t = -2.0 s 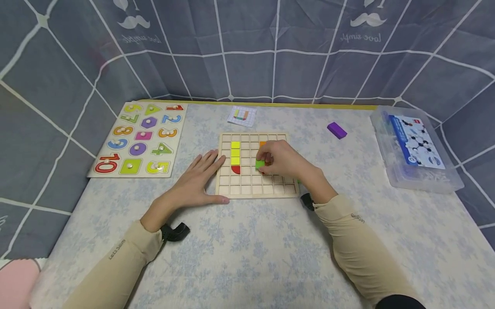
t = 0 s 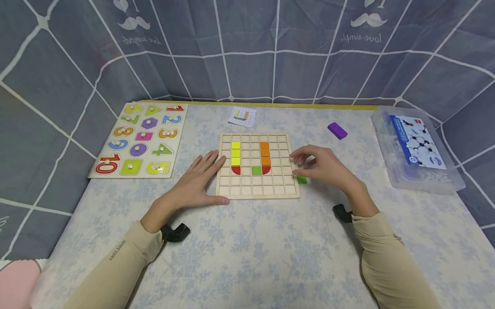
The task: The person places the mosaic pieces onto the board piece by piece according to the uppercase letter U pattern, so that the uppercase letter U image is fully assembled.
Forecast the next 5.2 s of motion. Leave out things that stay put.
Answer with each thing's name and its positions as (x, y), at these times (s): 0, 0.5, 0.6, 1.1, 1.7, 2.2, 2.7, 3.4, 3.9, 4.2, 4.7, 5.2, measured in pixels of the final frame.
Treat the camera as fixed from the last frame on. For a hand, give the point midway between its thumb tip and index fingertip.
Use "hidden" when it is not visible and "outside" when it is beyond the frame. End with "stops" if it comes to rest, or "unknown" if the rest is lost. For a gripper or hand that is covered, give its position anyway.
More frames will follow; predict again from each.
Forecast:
green square mosaic tile: (302, 179) (301, 178) (301, 178) (304, 173) (300, 168) (264, 164) (247, 169) stops
right hand: (290, 167) (298, 177) (299, 178) (301, 176) (296, 170) (261, 167) (242, 172) (239, 167) (238, 157) (241, 148) (247, 150) (261, 149)

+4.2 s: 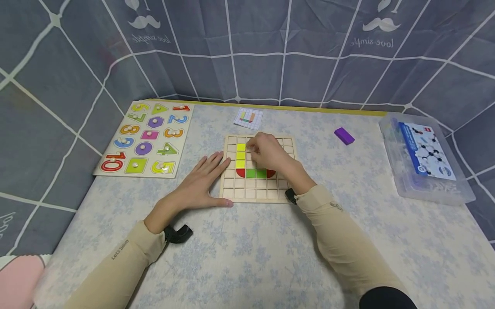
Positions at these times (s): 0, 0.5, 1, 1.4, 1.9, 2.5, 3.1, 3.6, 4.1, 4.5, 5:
right hand: (246, 151) (252, 152) (267, 152) (268, 155) (271, 160) (266, 172) (274, 175) (271, 179) (273, 177) (278, 173) (316, 160)

